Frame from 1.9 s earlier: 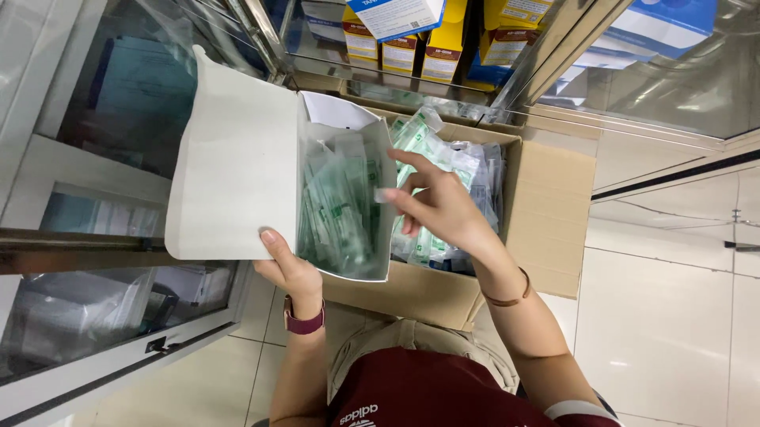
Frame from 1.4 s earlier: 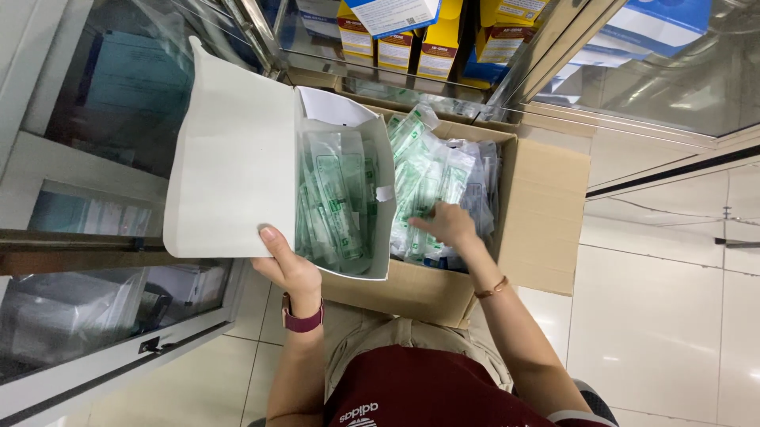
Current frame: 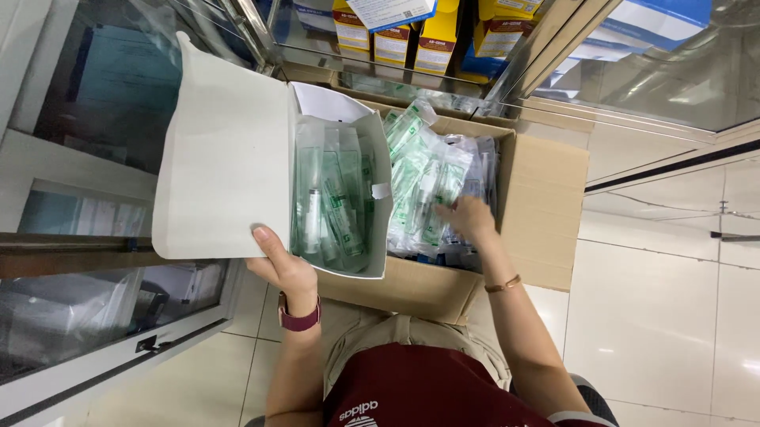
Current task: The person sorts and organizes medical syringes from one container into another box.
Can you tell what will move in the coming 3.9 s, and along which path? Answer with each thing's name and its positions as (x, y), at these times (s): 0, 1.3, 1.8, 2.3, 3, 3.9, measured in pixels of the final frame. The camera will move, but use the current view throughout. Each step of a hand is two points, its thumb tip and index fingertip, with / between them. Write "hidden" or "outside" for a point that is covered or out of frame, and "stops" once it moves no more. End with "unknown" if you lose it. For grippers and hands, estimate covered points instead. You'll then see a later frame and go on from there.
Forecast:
green wrapped syringe: (446, 190) (357, 185) (357, 185) (357, 185) hidden hidden
green wrapped syringe: hidden hidden (436, 189) (417, 160) (329, 197) hidden
green wrapped syringe: hidden hidden hidden hidden (449, 190) (349, 184)
left hand: (257, 230)/(280, 225) (257, 229)/(281, 228) (256, 232)/(280, 230) (254, 234)/(279, 229) (254, 233)/(278, 242) (258, 230)/(282, 231)
right hand: (436, 202)/(455, 206) (431, 166)/(430, 160) (422, 204)/(445, 194) (415, 170)/(419, 148) (438, 203)/(462, 203) (376, 164)/(381, 182)

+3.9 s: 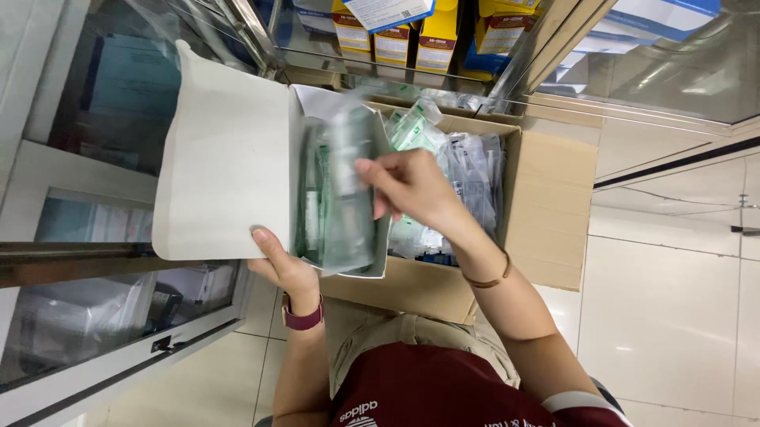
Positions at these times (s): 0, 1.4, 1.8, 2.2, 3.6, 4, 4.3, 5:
white cardboard box with lid: (334, 186) (334, 185) (332, 186) (331, 184) (328, 185) (328, 183) (341, 183) (475, 255)
green wrapped syringe: (347, 184) (324, 196) (324, 196) (324, 196) (324, 196) (324, 196) (324, 196) hidden
green wrapped syringe: hidden (432, 184) (421, 156) (347, 187) (347, 187) (347, 187) hidden hidden
green wrapped syringe: hidden hidden hidden hidden (462, 194) (454, 154) (341, 197) hidden
left hand: (257, 232)/(282, 233) (252, 233)/(277, 243) (251, 234)/(274, 248) (247, 233)/(274, 241) (245, 232)/(266, 220) (245, 229)/(272, 232) (248, 229)/(268, 215) (460, 159)/(449, 181)
right hand: (372, 163)/(378, 181) (426, 196)/(432, 207) (425, 149)/(422, 163) (417, 154)/(425, 172) (469, 187)/(482, 191) (503, 116)/(496, 129) (398, 142)/(416, 96) (505, 235)/(528, 149)

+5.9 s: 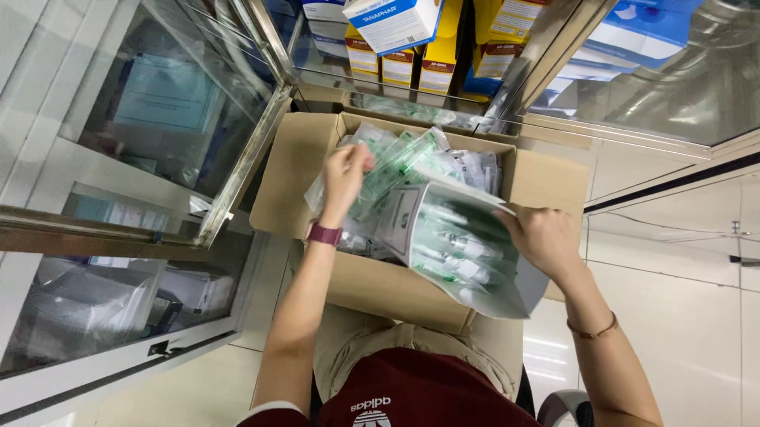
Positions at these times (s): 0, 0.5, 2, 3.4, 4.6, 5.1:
white cardboard box with lid: (469, 247) (500, 205) (498, 221) stops
green wrapped syringe: hidden (348, 160) (346, 170) (481, 230) stops
green wrapped syringe: hidden hidden hidden (376, 168) (507, 209) (507, 209)
green wrapped syringe: hidden hidden (410, 170) (410, 170) (410, 170) (393, 154)
left hand: (371, 150)/(376, 159) (342, 186)/(328, 175) (350, 200)/(340, 189) (373, 194)/(371, 194) (381, 208)/(361, 188) (383, 191)/(378, 193)
right hand: (499, 216)/(516, 216) (551, 234)/(555, 240) (535, 249)/(560, 213) (530, 245)/(553, 209) stops

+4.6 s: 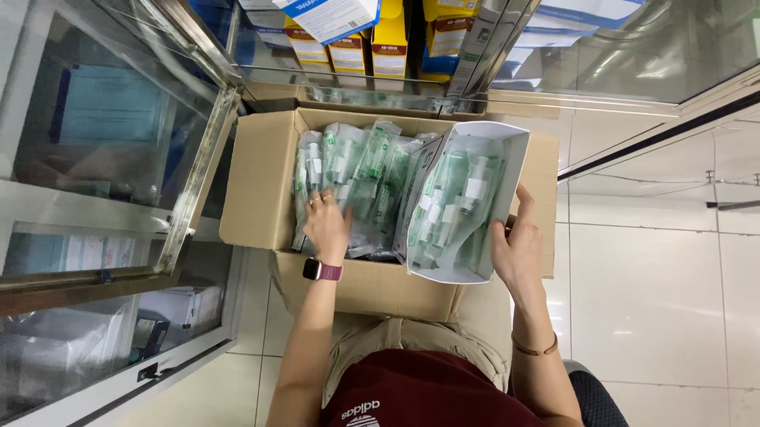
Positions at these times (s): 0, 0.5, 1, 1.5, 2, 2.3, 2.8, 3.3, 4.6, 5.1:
white cardboard box with lid: (464, 202) (466, 203) (466, 202) (466, 204) (465, 203) (466, 204) (465, 203) (458, 201) (446, 201) (447, 201)
green wrapped syringe: (373, 163) (354, 149) (461, 133) (451, 192) (451, 188) (451, 188) hidden hidden hidden hidden
green wrapped syringe: hidden hidden hidden (302, 176) (305, 177) (301, 168) (443, 188) (422, 187) hidden hidden
green wrapped syringe: hidden hidden hidden (314, 166) (314, 166) (314, 166) (314, 166) (314, 166) (347, 153) (462, 197)
left hand: (352, 205)/(328, 188) (347, 189)/(343, 191) (416, 209)/(415, 206) (440, 226)/(425, 209) (319, 207)/(305, 211) (301, 192)/(300, 208) (403, 219)/(410, 209) (464, 249)/(473, 225) (341, 189)/(340, 187) (358, 176)/(354, 177)
right hand: (502, 224)/(521, 184) (502, 223)/(521, 184) (501, 222)/(521, 184) (503, 223)/(522, 184) (503, 224)/(522, 185) (504, 224)/(523, 185) (502, 223)/(520, 183) (493, 222)/(512, 180) (483, 220)/(501, 178) (484, 219)/(502, 178)

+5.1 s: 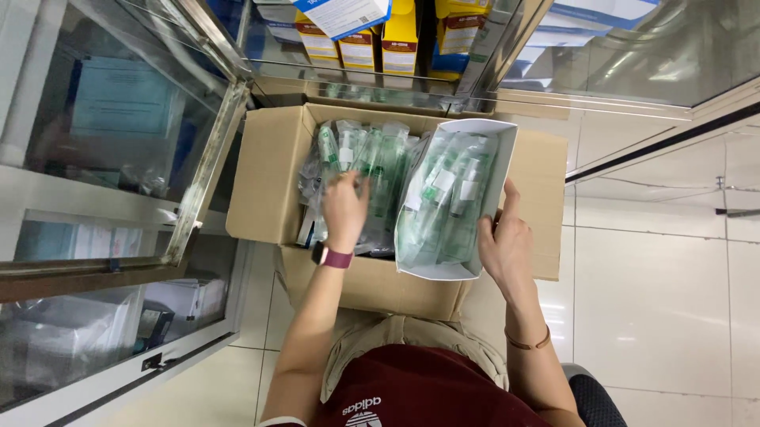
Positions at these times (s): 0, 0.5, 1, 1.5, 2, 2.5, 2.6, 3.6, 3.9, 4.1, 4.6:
green wrapped syringe: (374, 166) (377, 166) (455, 207) (455, 207) (455, 207) hidden hidden hidden hidden hidden hidden
green wrapped syringe: hidden hidden (370, 160) (365, 162) (362, 150) (460, 193) (460, 193) hidden hidden hidden hidden
green wrapped syringe: (328, 154) (328, 154) (328, 154) (328, 154) (328, 154) (328, 154) (328, 154) (320, 157) (444, 164) (436, 191) (436, 191)
left hand: (364, 173)/(359, 174) (381, 199)/(371, 191) (383, 181)/(377, 168) (358, 197)/(346, 179) (361, 189)/(357, 198) (430, 224)/(423, 212) (390, 192)/(384, 187) (318, 177)/(317, 165) (406, 223)/(401, 198) (416, 231)/(403, 204) (356, 197)/(337, 179)

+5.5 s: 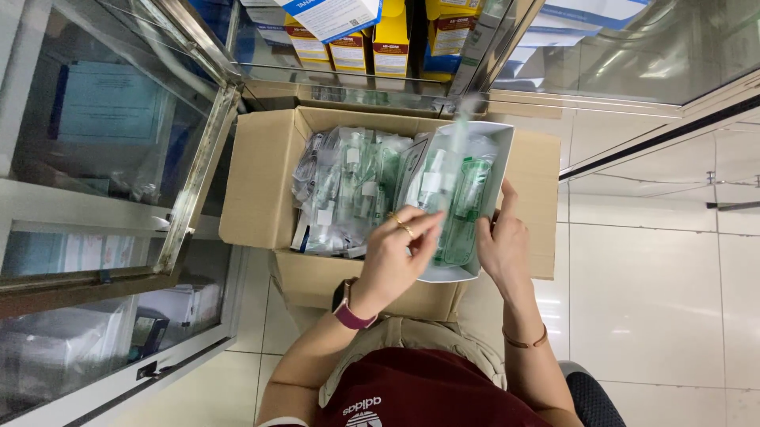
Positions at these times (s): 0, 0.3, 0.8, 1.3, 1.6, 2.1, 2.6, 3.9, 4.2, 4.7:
green wrapped syringe: (451, 166) (448, 189) (448, 189) (448, 189) (448, 189) (448, 189) hidden hidden hidden hidden
green wrapped syringe: (325, 199) (325, 199) (325, 199) (322, 190) (323, 190) (413, 162) (473, 208) (473, 208) (469, 197) (464, 210)
green wrapped syringe: (353, 163) (353, 163) (353, 163) (353, 163) (353, 163) (353, 163) (348, 161) (442, 189) hidden hidden
left hand: (426, 225)/(434, 207) (378, 191)/(377, 187) (340, 202)/(320, 191) (332, 208)/(320, 208) (334, 233)/(320, 226) (400, 220)/(380, 194) (350, 193)/(335, 184) (457, 254)/(464, 233) (449, 244)/(476, 201) (397, 184)/(399, 173)

